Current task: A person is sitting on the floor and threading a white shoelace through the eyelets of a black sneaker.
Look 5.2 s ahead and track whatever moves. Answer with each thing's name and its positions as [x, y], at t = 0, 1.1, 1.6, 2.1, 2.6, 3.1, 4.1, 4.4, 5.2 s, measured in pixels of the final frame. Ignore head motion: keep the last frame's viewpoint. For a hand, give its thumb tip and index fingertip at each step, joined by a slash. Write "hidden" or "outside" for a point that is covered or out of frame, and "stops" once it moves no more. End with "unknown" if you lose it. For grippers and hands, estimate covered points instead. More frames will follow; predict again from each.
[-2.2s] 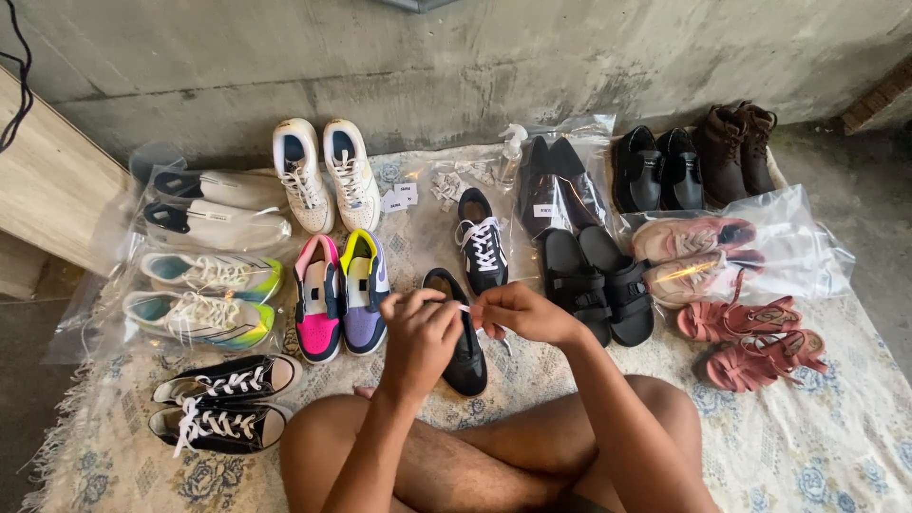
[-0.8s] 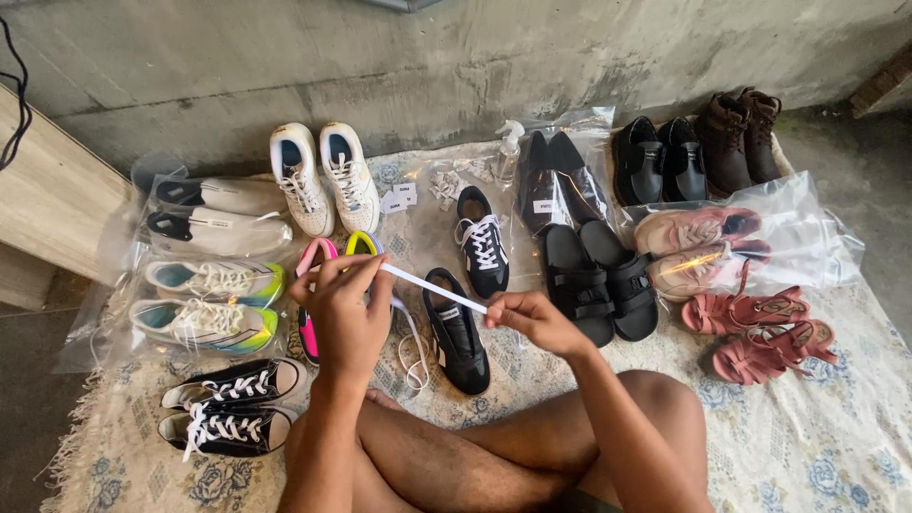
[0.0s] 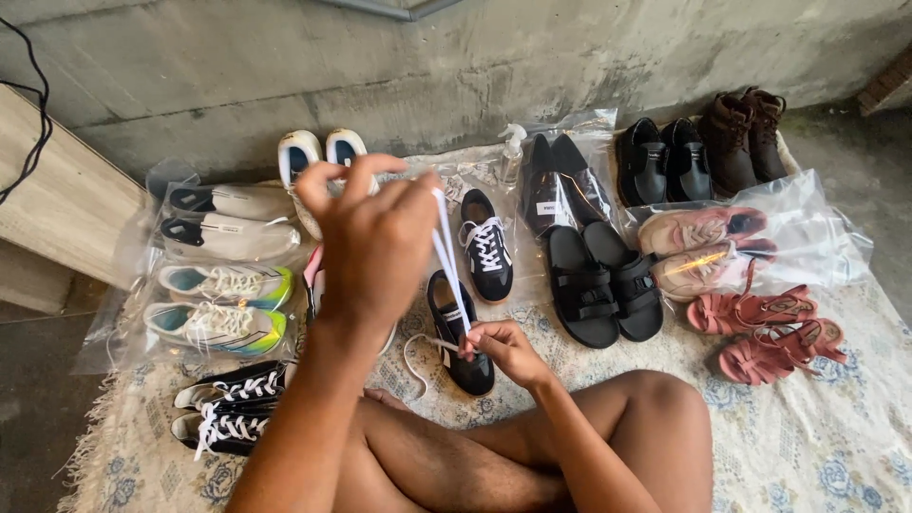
white shoelace: [450, 264] [393, 311] [403, 340] [466, 333] [444, 334] [429, 312] [450, 323] [412, 345] [394, 357]
left hand: [423, 189]/[434, 186] [265, 311]/[264, 328] [306, 354]/[302, 324] [459, 325]/[463, 347] [423, 333]/[421, 351] [380, 295]/[383, 315] [421, 328]/[418, 332] [479, 364]/[475, 364] [462, 359]/[463, 349]
right hand: [468, 333]/[463, 353] [518, 314]/[513, 330] [499, 326]/[494, 342] [472, 329]/[470, 349] [470, 331]/[462, 345] [489, 326]/[486, 339] [482, 313]/[476, 322] [472, 318]/[462, 324] [459, 348]/[455, 343]

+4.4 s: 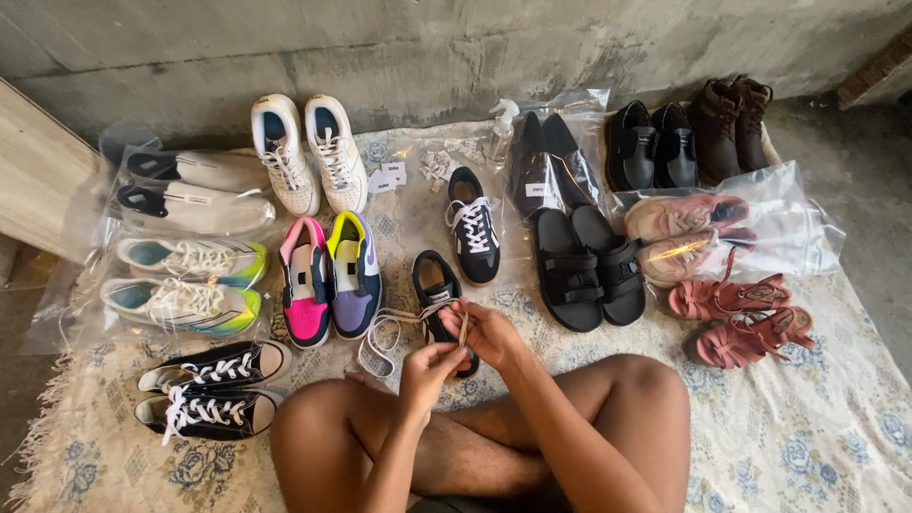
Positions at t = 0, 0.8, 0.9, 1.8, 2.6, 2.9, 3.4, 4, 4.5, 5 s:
white shoelace: [399, 328] [382, 341] [378, 341] [383, 346] [383, 345] [380, 344] [376, 350] [468, 308] stops
left hand: [470, 348]/[464, 348] [454, 343]/[455, 333] [455, 334]/[453, 326] [445, 329]/[447, 325] [444, 329]/[446, 322] [445, 323]/[446, 321] [459, 315]/[458, 309] [470, 331]/[481, 349] [481, 323]/[473, 302] [471, 325]/[478, 333]
right hand: [461, 301]/[451, 307] [450, 332]/[445, 327] [450, 329]/[444, 326] [454, 336]/[453, 324] [456, 338]/[456, 327] [452, 336]/[453, 324] [455, 328]/[448, 329] [484, 269]/[475, 266] [469, 292]/[465, 287] [466, 306]/[459, 303]

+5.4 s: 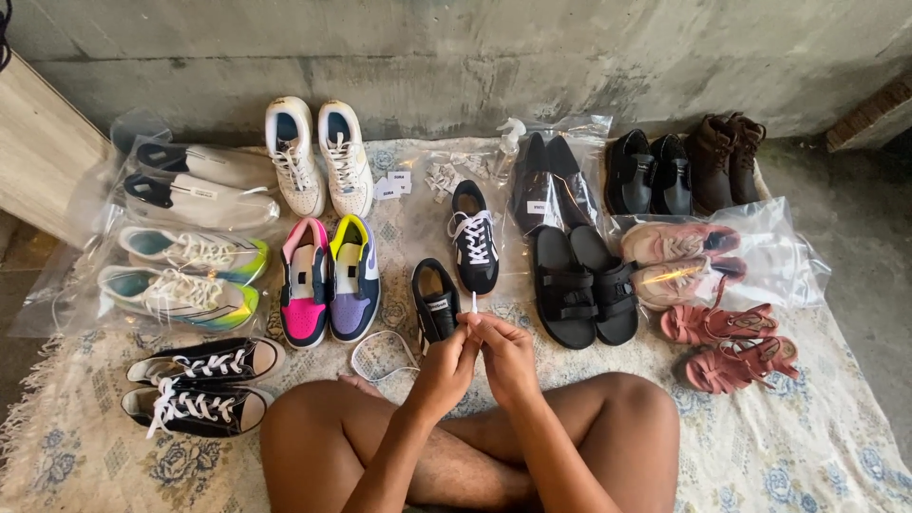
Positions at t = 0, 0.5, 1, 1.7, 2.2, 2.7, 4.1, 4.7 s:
white shoelace: [473, 309] [474, 312] [480, 317] [465, 335] [379, 372] [471, 341] [440, 333] [482, 330]
left hand: [474, 335]/[486, 341] [477, 341]/[482, 343] [480, 342]/[481, 341] [406, 369]/[391, 398] [224, 416]/[221, 390] [457, 344]/[436, 370] [422, 303]/[440, 302] [469, 323]/[472, 315]
right hand: [471, 317]/[464, 314] [471, 319]/[462, 318] [479, 322]/[470, 320] [539, 294]/[536, 291] [529, 327]/[526, 323] [486, 310]/[453, 306] [458, 336]/[452, 351] [468, 322]/[465, 305]

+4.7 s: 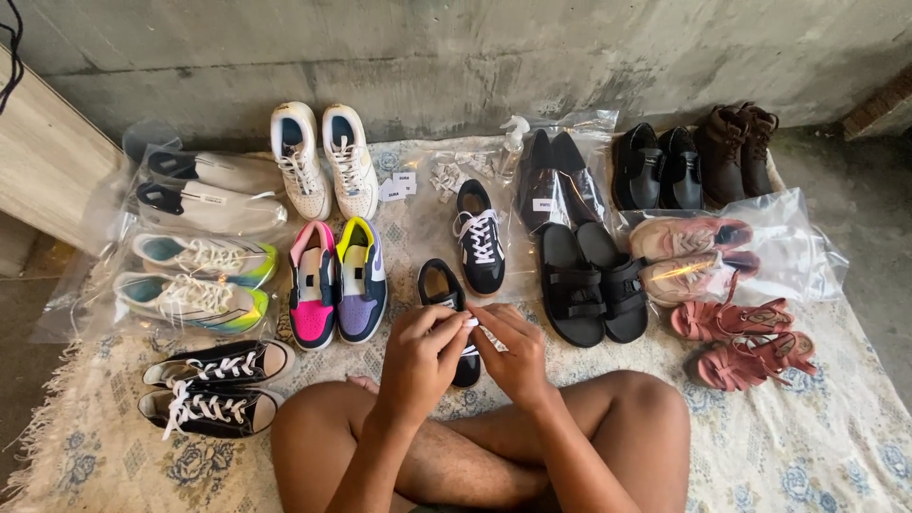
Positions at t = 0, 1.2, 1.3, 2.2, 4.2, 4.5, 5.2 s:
white shoelace: [482, 331] [432, 295] [430, 292] [436, 317] [353, 399] [372, 412] [448, 401]
left hand: [468, 324]/[472, 315] [293, 318]/[290, 307] [307, 321]/[298, 310] [404, 293]/[415, 316] [147, 493]/outside [151, 504]/outside [375, 384]/[360, 403]
right hand: [468, 323]/[464, 306] [569, 269]/[565, 266] [555, 264]/[551, 266] [482, 294]/[483, 291] [501, 326]/[494, 321] [507, 328]/[501, 321] [542, 309]/[547, 303]

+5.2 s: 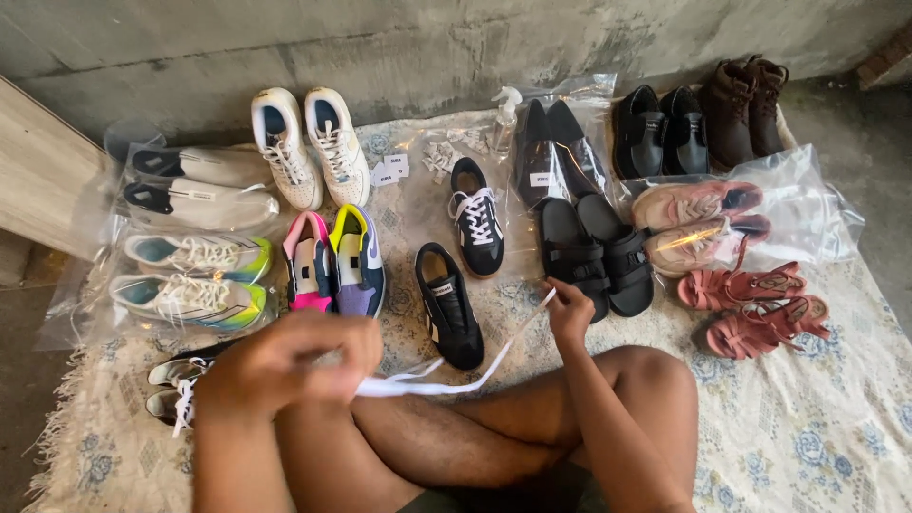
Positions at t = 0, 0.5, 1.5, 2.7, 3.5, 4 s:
white shoelace: [449, 386] [479, 366] [400, 360] [393, 359] stops
left hand: [359, 379]/[346, 399] [434, 331]/[437, 322] [461, 340]/[464, 324] [462, 333]/[470, 324] [464, 334]/[468, 330] [461, 327]/[458, 331]
right hand: [545, 285]/[550, 279] [528, 306]/[530, 296] [485, 328]/[484, 322] [472, 329]/[480, 324] [472, 331]/[476, 324] [465, 328]/[476, 324]

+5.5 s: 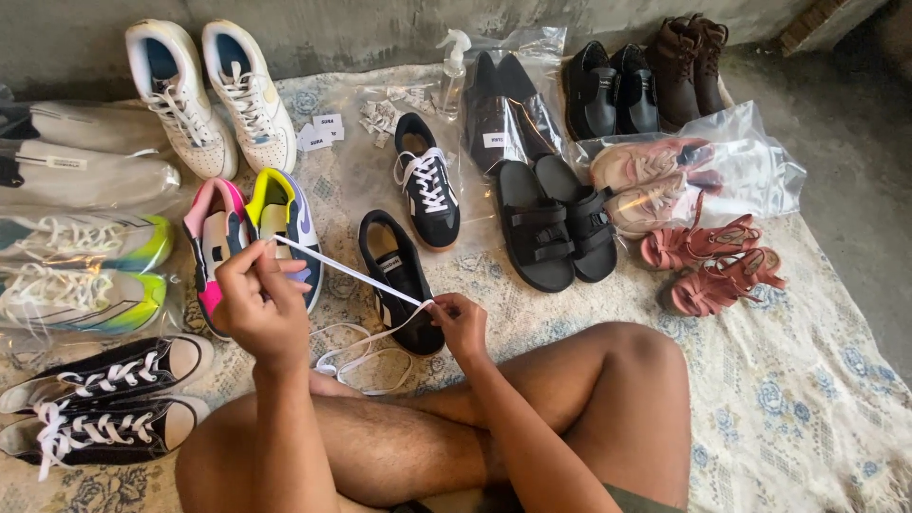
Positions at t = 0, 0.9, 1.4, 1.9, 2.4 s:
white shoelace: [373, 285] [381, 284] [381, 272] [387, 280] [414, 320]
left hand: [264, 248]/[264, 242] [289, 246]/[292, 238] [315, 244]/[317, 234] [305, 239]/[306, 232] [426, 242]/[423, 213]
right hand: [427, 307]/[433, 301] [413, 324]/[420, 301] [395, 336]/[402, 315] [469, 340]/[455, 340] [449, 256]/[435, 265]

